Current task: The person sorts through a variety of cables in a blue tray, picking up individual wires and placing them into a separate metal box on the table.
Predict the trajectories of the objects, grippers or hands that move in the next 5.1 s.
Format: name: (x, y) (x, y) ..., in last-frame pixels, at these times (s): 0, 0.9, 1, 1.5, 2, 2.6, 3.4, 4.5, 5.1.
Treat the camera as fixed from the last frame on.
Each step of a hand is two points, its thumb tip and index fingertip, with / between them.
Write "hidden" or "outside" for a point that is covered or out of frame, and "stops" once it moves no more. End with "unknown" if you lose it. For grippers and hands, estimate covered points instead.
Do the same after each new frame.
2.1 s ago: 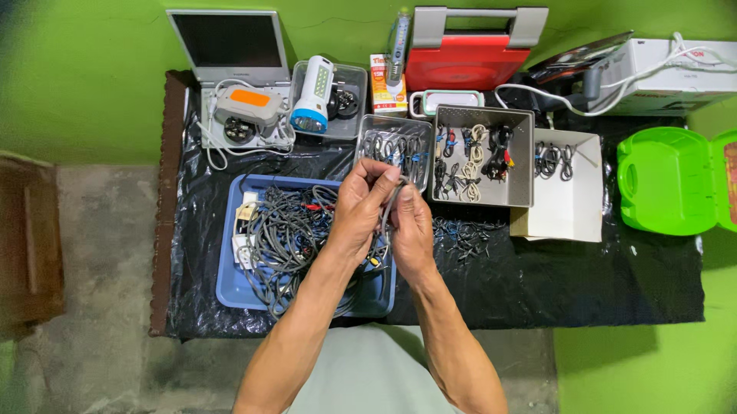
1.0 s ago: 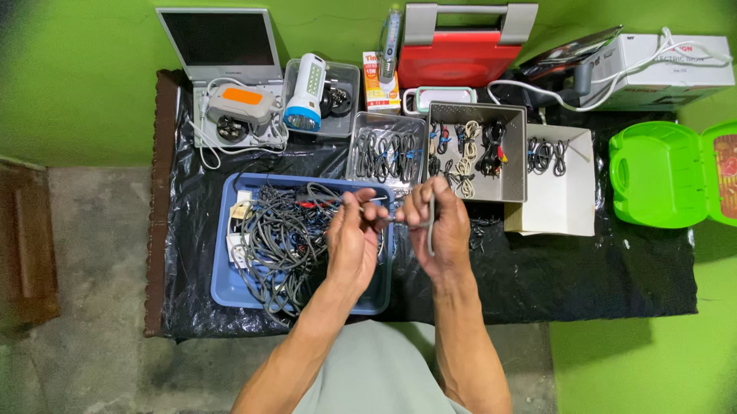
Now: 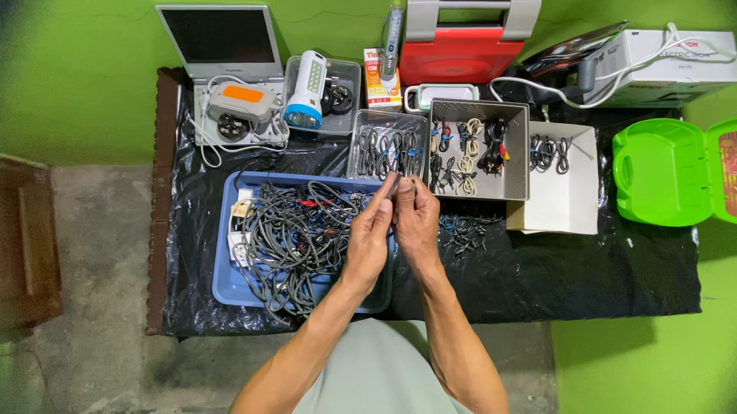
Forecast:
gray cable: (395, 195) (406, 204) (402, 202) (401, 220) (397, 225) (395, 232) (404, 225) (399, 185) (402, 196)
left hand: (387, 201)/(393, 177) (389, 214)/(397, 191) (392, 215)/(404, 206) (389, 227)/(398, 231) (381, 228)/(391, 225) (394, 237)/(401, 218) (406, 236)/(400, 199) (389, 201)/(400, 205) (391, 210)/(392, 224)
right hand: (404, 179)/(397, 201) (429, 178)/(401, 185) (424, 179)/(401, 187) (419, 179)/(398, 186) (414, 181)/(403, 191) (448, 176)/(427, 199) (475, 172)/(450, 201) (402, 186)/(387, 168) (408, 186)/(388, 195)

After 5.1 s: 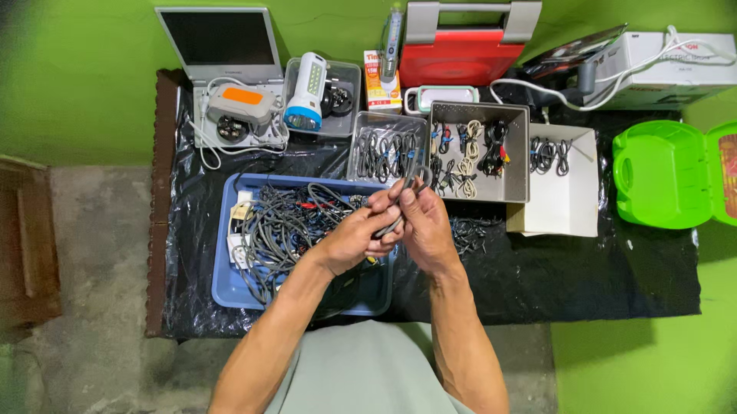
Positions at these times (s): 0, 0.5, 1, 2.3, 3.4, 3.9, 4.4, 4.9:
gray cable: (403, 198) (404, 186) (394, 179) (380, 180) (367, 188) (372, 186) (370, 183) (367, 183)
left hand: (392, 211)/(393, 225) (386, 198)/(393, 195) (385, 181)/(384, 175) (376, 183)/(376, 175) (356, 168)/(352, 167) (374, 189)/(369, 169) (366, 184)/(354, 188) (367, 183)/(362, 174)
right hand: (409, 188)/(389, 196) (411, 183)/(391, 178) (395, 184)/(380, 191) (382, 191)/(379, 180) (362, 204)/(360, 198) (374, 196)/(364, 192) (356, 223)/(360, 189) (361, 213)/(368, 186)

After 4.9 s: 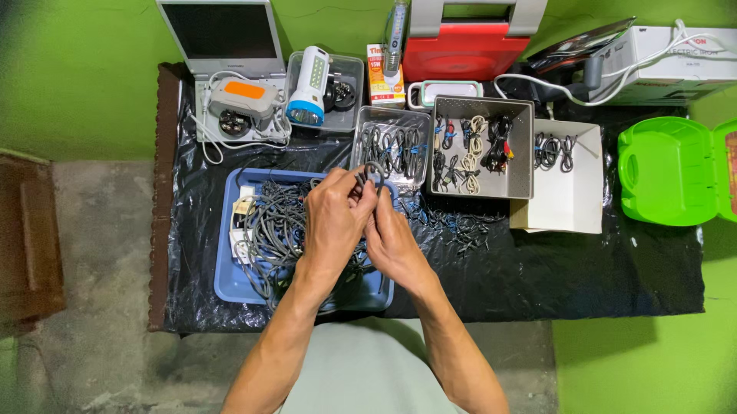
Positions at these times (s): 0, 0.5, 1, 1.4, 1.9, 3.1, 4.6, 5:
gray cable: (371, 182) (366, 198) (367, 193) (365, 198) (368, 198) (360, 210) (362, 209) (359, 197)
left hand: (371, 182)/(366, 173) (359, 175)/(364, 168) (367, 178)/(362, 174) (358, 178)/(360, 163) (363, 188)/(358, 179) (358, 185)/(354, 192) (349, 176)/(373, 171) (342, 173)/(363, 176)
right hand: (365, 212)/(371, 185) (356, 217)/(351, 221) (363, 210)/(362, 178) (374, 202)/(357, 201) (370, 209)/(356, 209) (361, 228)/(361, 240) (361, 228)/(361, 233) (368, 198)/(358, 192)

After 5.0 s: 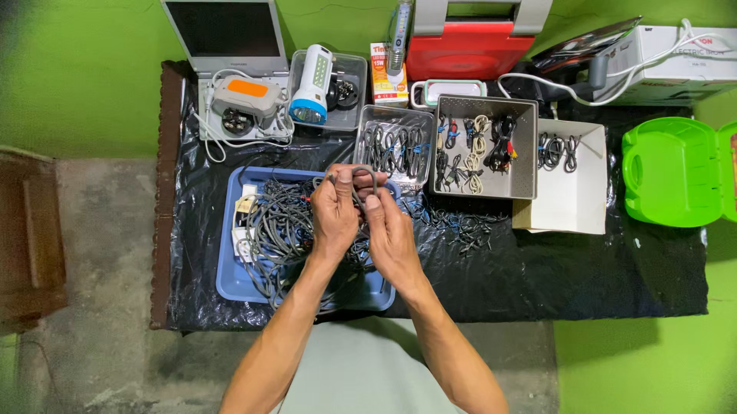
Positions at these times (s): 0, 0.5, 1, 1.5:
left hand: (344, 171)/(365, 174) (339, 161)/(361, 159) (355, 163)/(383, 154) (355, 179)/(357, 179)
right hand: (370, 196)/(360, 191) (359, 206)/(356, 205) (359, 209)/(353, 206) (365, 203)/(361, 182)

